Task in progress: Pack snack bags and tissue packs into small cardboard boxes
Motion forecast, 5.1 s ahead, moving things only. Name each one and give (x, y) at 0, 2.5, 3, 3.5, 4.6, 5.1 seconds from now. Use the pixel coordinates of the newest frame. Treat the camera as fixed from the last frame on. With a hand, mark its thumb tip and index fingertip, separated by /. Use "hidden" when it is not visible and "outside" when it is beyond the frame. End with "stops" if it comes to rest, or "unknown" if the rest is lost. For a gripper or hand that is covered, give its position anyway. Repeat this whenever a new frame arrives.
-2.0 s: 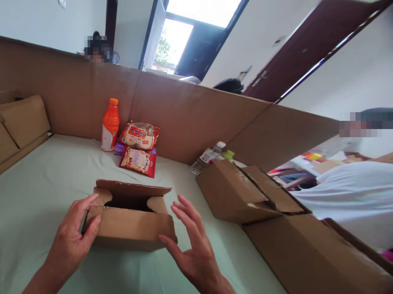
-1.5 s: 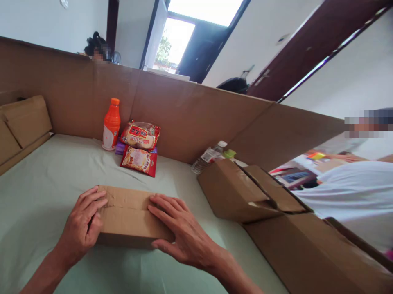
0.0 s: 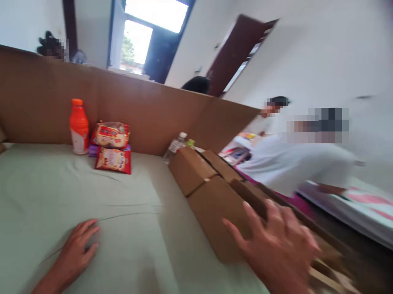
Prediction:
small taped cardboard box: hidden (93, 209) (95, 208) (96, 207) (94, 221) (89, 219)
flat red snack bag: (114, 160) (114, 160) (114, 160) (114, 171) (70, 182) (88, 190)
left hand: (93, 243)/(100, 231) (45, 216)/(59, 208) unknown
right hand: (224, 217)/(237, 205) (130, 215)/(122, 214) (127, 165)/(123, 162) (117, 169)/(118, 166) (92, 182)/(103, 197) (108, 192)/(115, 205)

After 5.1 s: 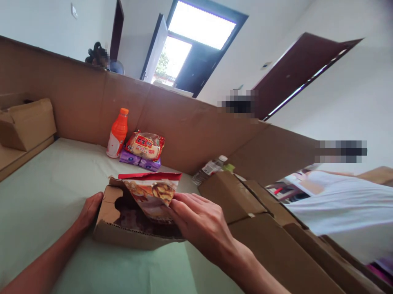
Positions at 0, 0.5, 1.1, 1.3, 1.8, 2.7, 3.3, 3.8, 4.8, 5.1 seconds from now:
small taped cardboard box: (135, 222) (138, 222) (141, 224) (141, 225) (144, 226) (143, 225) (139, 221) (140, 222) (135, 217) (135, 217)
flat red snack bag: (150, 196) (153, 204) (144, 201) (144, 200) (128, 216) (130, 222) (143, 220) (143, 220) hidden hidden
left hand: (104, 192)/(108, 202) (106, 195)/(107, 204) (106, 194)/(107, 205) (106, 194)/(106, 207) (107, 194)/(107, 208) (108, 195)/(109, 206) (109, 196)/(109, 207) (109, 234)/(109, 185) (116, 203)/(120, 200) (115, 199)/(120, 192)
right hand: (171, 203)/(173, 218) (180, 210)/(171, 222) (168, 214)/(153, 216) (157, 212)/(152, 216) (138, 221)/(140, 227) (134, 222)/(127, 217) (181, 226)/(169, 221) (182, 256)/(168, 223) (163, 247)/(149, 208) (167, 250)/(152, 213)

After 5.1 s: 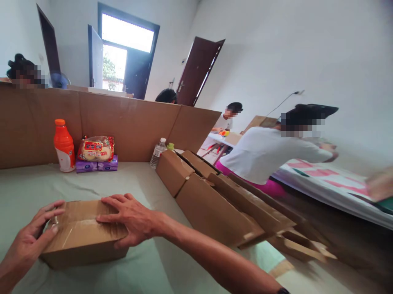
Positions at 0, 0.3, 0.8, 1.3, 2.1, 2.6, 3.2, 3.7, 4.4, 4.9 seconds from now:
small taped cardboard box: (86, 232) (146, 188) (157, 175) (161, 179) stops
small cardboard box with notched flaps: outside outside outside outside (34, 230) (53, 227) (57, 224) (59, 230) (30, 226) (42, 216)
left hand: (55, 225)/(63, 213) (65, 229)/(68, 218) (79, 241)/(82, 235) outside outside/(8, 280) outside/(8, 224) (34, 215)/(29, 192) (10, 228)/(15, 211) (14, 250)/(13, 217) unknown
right hand: (116, 250)/(98, 220) (153, 199)/(153, 183) (152, 179)/(161, 167) (74, 234)/(71, 224) (109, 204)/(101, 205) (105, 207)/(95, 208) (101, 222)/(95, 211) (117, 197)/(104, 196) (103, 239)/(101, 230) (111, 146)/(111, 149)

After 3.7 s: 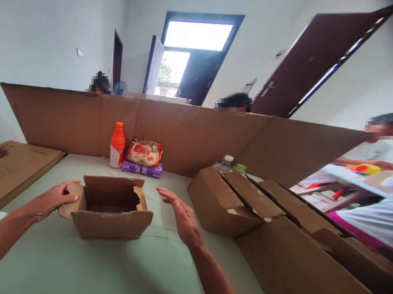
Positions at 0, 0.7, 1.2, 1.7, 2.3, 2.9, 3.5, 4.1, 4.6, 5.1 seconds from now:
small cardboard box with notched flaps: (112, 211) (115, 205) (116, 201) (116, 199) (111, 229) (106, 214) (113, 210) (115, 208) (116, 209) (131, 221)
red and clear rice cracker bag: (144, 153) (144, 153) (144, 151) (159, 147) (117, 205) (105, 206) (111, 197) (111, 197) hidden hidden
left hand: (81, 195)/(82, 183) (84, 212)/(87, 188) unknown
right hand: (166, 201)/(150, 195) (147, 235)/(144, 226) (160, 148)/(159, 150) (167, 146)/(170, 148) (134, 198)/(141, 207) (127, 215)/(130, 224) (144, 231)/(140, 207) (138, 211)/(133, 187) (132, 236)/(121, 203) (155, 253)/(143, 218)

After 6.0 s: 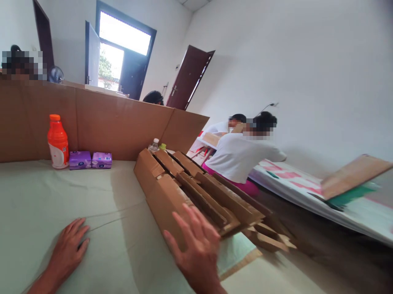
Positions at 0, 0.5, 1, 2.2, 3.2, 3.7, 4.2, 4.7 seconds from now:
small cardboard box with notched flaps: (173, 211) (181, 212) (181, 211) (181, 211) (181, 211) (182, 208) (184, 212) (182, 216)
left hand: (85, 238)/(89, 229) (85, 238)/(90, 230) (86, 237)/(90, 229) (84, 233)/(85, 225) (91, 233)/(89, 223) (171, 247)/(166, 219) (173, 260)/(169, 227) (176, 268)/(179, 231)
right hand: (167, 230)/(170, 214) (138, 199)/(141, 187) (148, 271)/(142, 253) (150, 279)/(144, 276) (152, 281)/(148, 284) (233, 232)/(221, 224) (180, 201)/(182, 199) (173, 203)/(178, 208)

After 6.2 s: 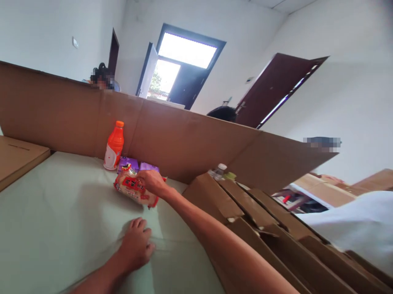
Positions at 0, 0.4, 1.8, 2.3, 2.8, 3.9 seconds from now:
small taped cardboard box: (212, 200) (212, 200) (221, 198) (216, 202) (218, 199) (218, 199)
left hand: (152, 246)/(152, 238) (150, 244)/(153, 236) (149, 237)/(150, 227) (150, 244)/(152, 232) (149, 240)/(152, 231) (149, 233)/(151, 226)

